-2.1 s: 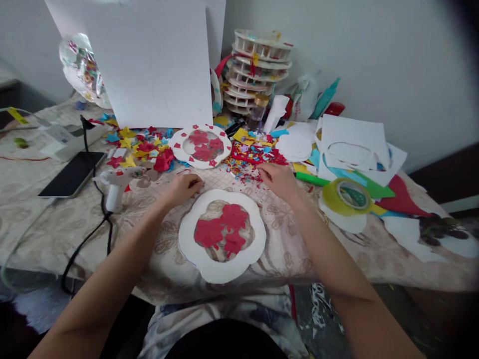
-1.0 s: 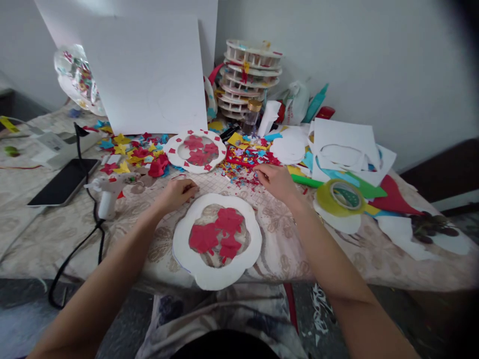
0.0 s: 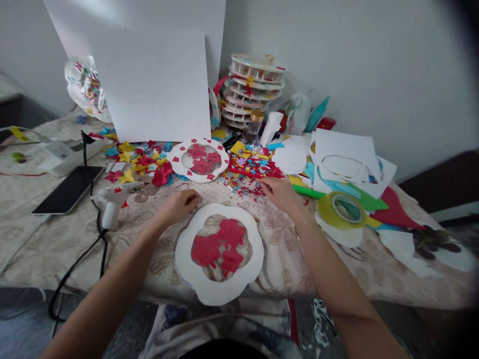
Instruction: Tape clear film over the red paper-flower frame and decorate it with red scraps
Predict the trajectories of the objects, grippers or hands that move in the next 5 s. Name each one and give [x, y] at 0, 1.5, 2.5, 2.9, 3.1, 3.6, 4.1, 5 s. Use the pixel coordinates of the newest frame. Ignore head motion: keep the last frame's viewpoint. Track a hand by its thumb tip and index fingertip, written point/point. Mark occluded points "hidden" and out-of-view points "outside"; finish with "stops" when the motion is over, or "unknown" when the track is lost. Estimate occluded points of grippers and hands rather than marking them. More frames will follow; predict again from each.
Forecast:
left hand: [201, 199]/[199, 203] [200, 200]/[200, 204] [199, 198]/[199, 203] [200, 197]/[199, 203] [200, 197]/[200, 202] [199, 198]/[199, 203] [199, 198]/[198, 202] [210, 192]/[210, 195]
right hand: [263, 185]/[257, 185] [269, 183]/[262, 182] [270, 181]/[265, 180] [268, 181]/[263, 179] [268, 182]/[263, 181] [272, 180]/[267, 180] [275, 177]/[272, 178] [281, 171]/[277, 171]

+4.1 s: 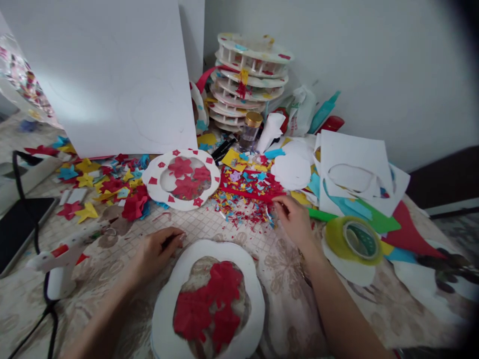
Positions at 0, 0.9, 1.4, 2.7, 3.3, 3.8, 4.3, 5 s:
left hand: [183, 237]/[184, 238] [197, 231]/[198, 230] [200, 235]/[204, 234] stops
right hand: [277, 204]/[273, 205] [284, 194]/[279, 193] [257, 187]/[253, 188] [260, 189]/[257, 189] [260, 188]/[257, 189] [260, 188]/[258, 188] [266, 183]/[262, 184] [265, 186]/[262, 186]

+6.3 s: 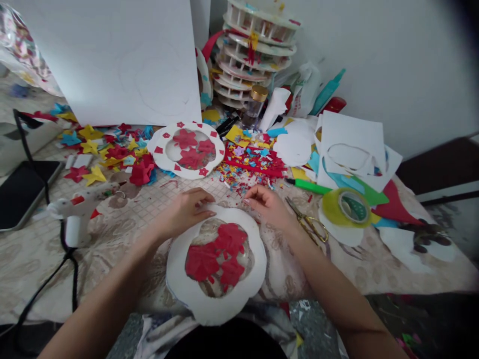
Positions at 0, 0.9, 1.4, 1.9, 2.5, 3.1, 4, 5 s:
small red paper scrap: [244, 197] [241, 198] [239, 200] [237, 202] [239, 201] [238, 203] stops
left hand: [213, 212]/[214, 205] [237, 203]/[238, 202] [235, 205]/[237, 205] [234, 205]/[235, 206] [238, 205]/[236, 203] [239, 208]/[235, 202] stops
right hand: [246, 201]/[247, 200] [246, 203]/[243, 196] [243, 204]/[240, 203] [240, 208]/[239, 207] [242, 207]/[241, 207] [243, 208]/[240, 209] [240, 210]/[240, 210] [239, 211]/[240, 212]

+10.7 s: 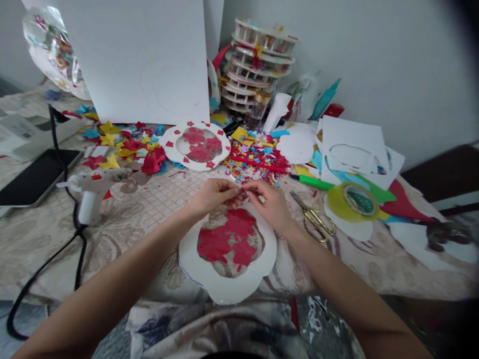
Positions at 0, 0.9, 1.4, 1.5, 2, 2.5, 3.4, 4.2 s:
right hand: [249, 193]/[244, 190] [248, 190]/[246, 193] [247, 197]/[247, 203] stops

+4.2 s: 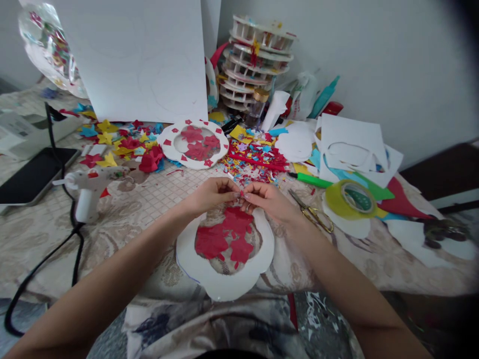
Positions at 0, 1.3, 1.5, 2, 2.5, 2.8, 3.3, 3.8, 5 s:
small red paper scrap: [242, 192] [243, 193] [243, 192] [242, 190] [241, 192] [240, 196] [231, 210] [278, 231] [282, 232]
white hot glue gun: [91, 183] [91, 183] [91, 183] [91, 183] [91, 183] [91, 183] [91, 183] [91, 183] [76, 188]
left hand: [242, 197]/[240, 196] [241, 197]/[239, 195] [242, 196]/[240, 195] [240, 195]/[239, 194] [242, 194]/[239, 196] [241, 197]/[239, 199] [232, 215]/[231, 219] [109, 199]/[57, 171] [95, 196]/[51, 192]
right hand: [242, 196]/[243, 199] [243, 195]/[243, 199] [243, 195]/[244, 198] [244, 196]/[245, 197] [248, 196]/[241, 184] [248, 198]/[237, 196] [242, 212]/[231, 212] [287, 235]/[277, 231] [289, 238]/[283, 233]

